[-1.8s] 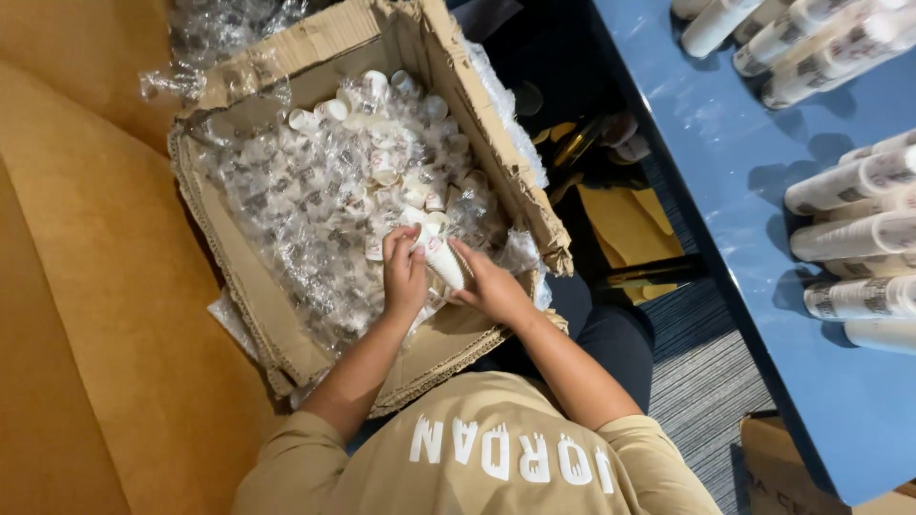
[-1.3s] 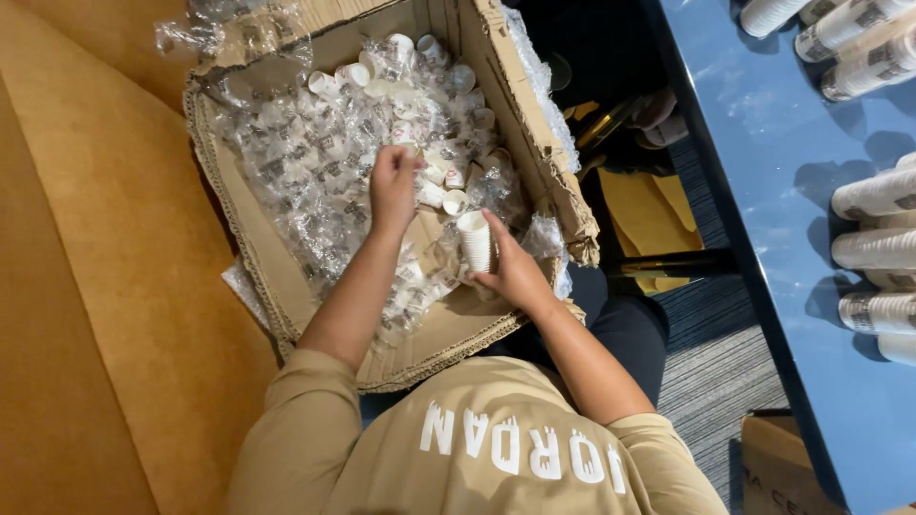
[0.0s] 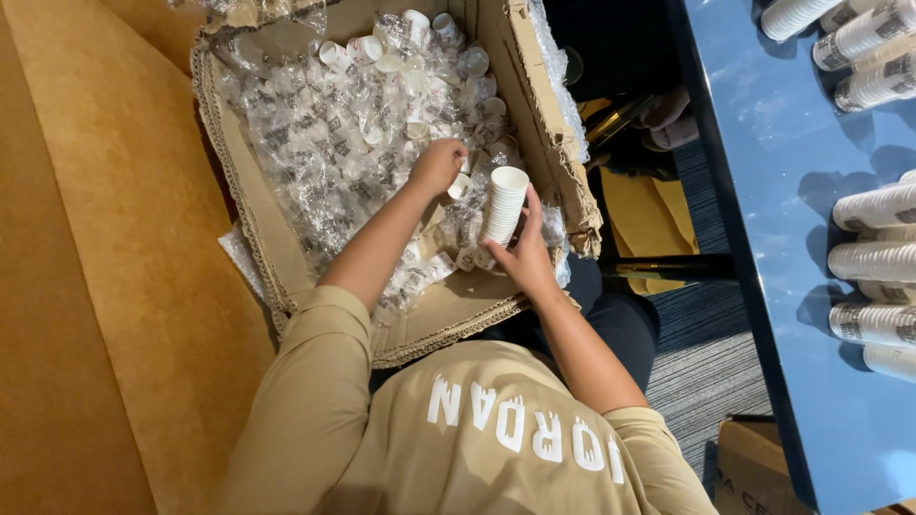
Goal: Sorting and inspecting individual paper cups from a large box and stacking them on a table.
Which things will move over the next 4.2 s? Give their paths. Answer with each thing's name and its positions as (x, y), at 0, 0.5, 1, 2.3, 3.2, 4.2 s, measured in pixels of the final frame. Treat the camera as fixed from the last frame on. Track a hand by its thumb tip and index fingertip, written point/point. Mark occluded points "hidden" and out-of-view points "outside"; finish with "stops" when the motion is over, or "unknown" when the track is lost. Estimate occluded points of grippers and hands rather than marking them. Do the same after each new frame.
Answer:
tall stack of white paper cups: (504, 206) (518, 200) (514, 201) (619, 160) (607, 159) (596, 166)
left hand: (459, 160)/(463, 156) (465, 168)/(462, 163) (461, 156)/(444, 151) (455, 231)/(460, 208) (456, 234)/(451, 208) (467, 239)/(474, 216)
right hand: (483, 246)/(527, 186) (496, 235)/(548, 182) (493, 237)/(544, 180) (554, 195)/(710, 164) (551, 199)/(683, 166) (539, 210)/(668, 173)

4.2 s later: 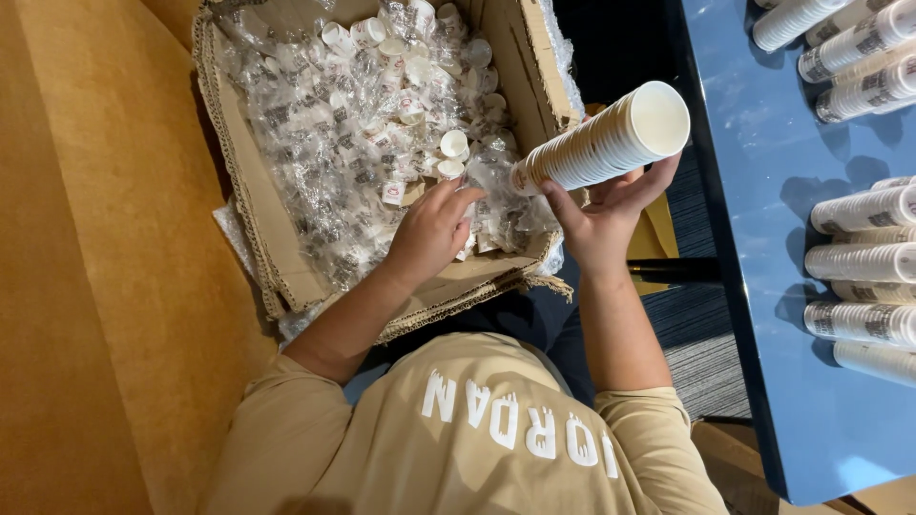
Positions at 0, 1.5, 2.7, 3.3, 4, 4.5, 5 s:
tall stack of white paper cups: (604, 142) (555, 211) (514, 226) (493, 225) (501, 244) (524, 188) (510, 198)
left hand: (470, 217)/(479, 193) (521, 262)/(508, 191) (516, 262)/(495, 185) (507, 253)/(487, 180) (487, 274)/(468, 194) (492, 243)/(481, 209) (523, 239)/(491, 165)
right hand: (545, 185)/(674, 149) (511, 244)/(619, 201) (495, 257)/(517, 228) (480, 270)/(489, 225) (509, 228)/(521, 197) (559, 175)/(579, 168) (562, 188)/(578, 178)

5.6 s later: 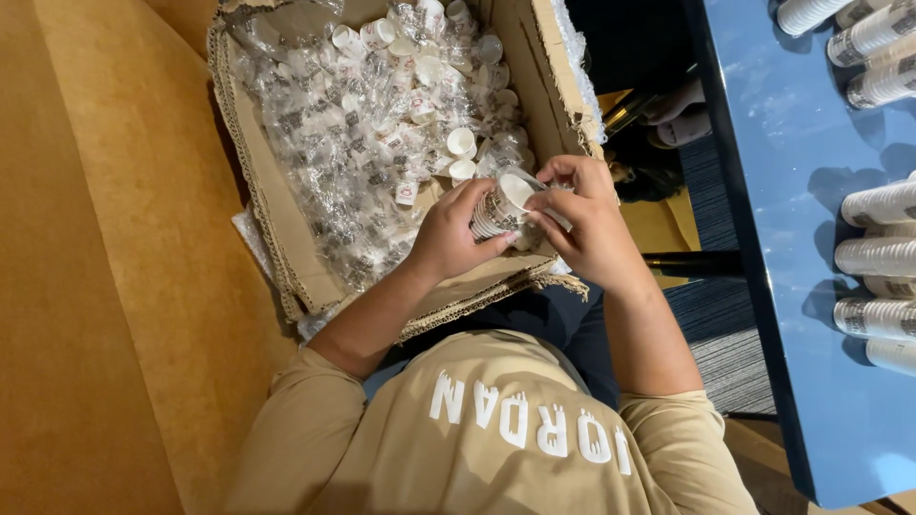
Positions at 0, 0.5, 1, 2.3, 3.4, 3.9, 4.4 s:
tall stack of white paper cups: (504, 206) (501, 203) (466, 239) (529, 233) (891, 166) (880, 201) (880, 201)
left hand: (512, 235)/(496, 183) (503, 236)/(484, 180) (448, 198)/(463, 177) (535, 153)/(547, 162) (844, 201)/(855, 145) (827, 206)/(842, 150) (506, 190)/(498, 157)
right hand: (534, 220)/(531, 206) (535, 218)/(542, 199) (497, 215)/(493, 187) (611, 237)/(629, 183) (837, 316)/(868, 319) (809, 318)/(816, 313) (606, 255)/(605, 248)

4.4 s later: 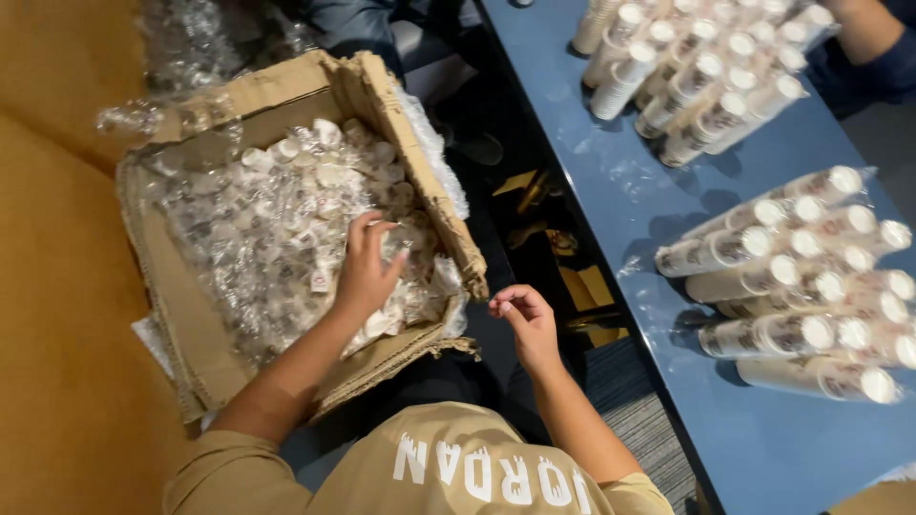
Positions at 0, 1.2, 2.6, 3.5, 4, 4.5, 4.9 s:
short stack of white paper cups: hidden (381, 202) (413, 257) (403, 259) (405, 256) (401, 259) (409, 254)
left hand: (402, 255)/(389, 227) (381, 206)/(377, 199) (378, 221)/(363, 220) (386, 150)/(372, 101) (391, 221)/(400, 203) (420, 162)/(412, 167) (393, 177)/(394, 159)
right hand: (505, 303)/(503, 297) (422, 254)/(416, 229) (413, 272)/(425, 234) (401, 282)/(408, 247) (402, 280)/(409, 244) (399, 280)/(407, 244) (404, 277)/(416, 236)

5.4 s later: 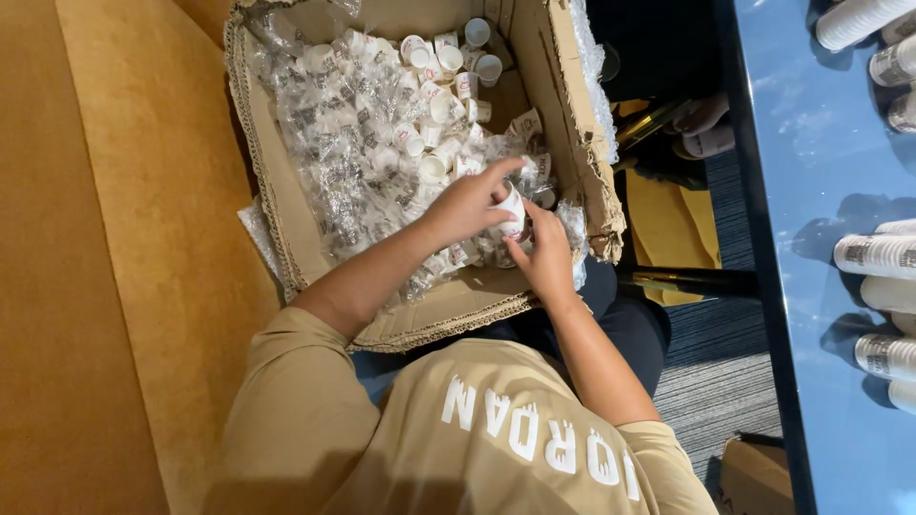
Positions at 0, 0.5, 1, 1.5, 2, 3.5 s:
short stack of white paper cups: (511, 219) (516, 211) (552, 220) (525, 215) (518, 215) (495, 218)
white paper cup with red logo: hidden hidden hidden (427, 165) (427, 165) (454, 155)
left hand: (511, 219)/(522, 161) (533, 162)/(536, 136) (507, 232)/(521, 197) (434, 183)/(419, 145) (421, 134)/(427, 118) (433, 143)/(432, 139)
right hand: (507, 242)/(524, 201) (505, 237)/(529, 194) (535, 231)/(582, 197) (504, 237)/(529, 195) (502, 236)/(525, 195) (489, 243)/(505, 193)

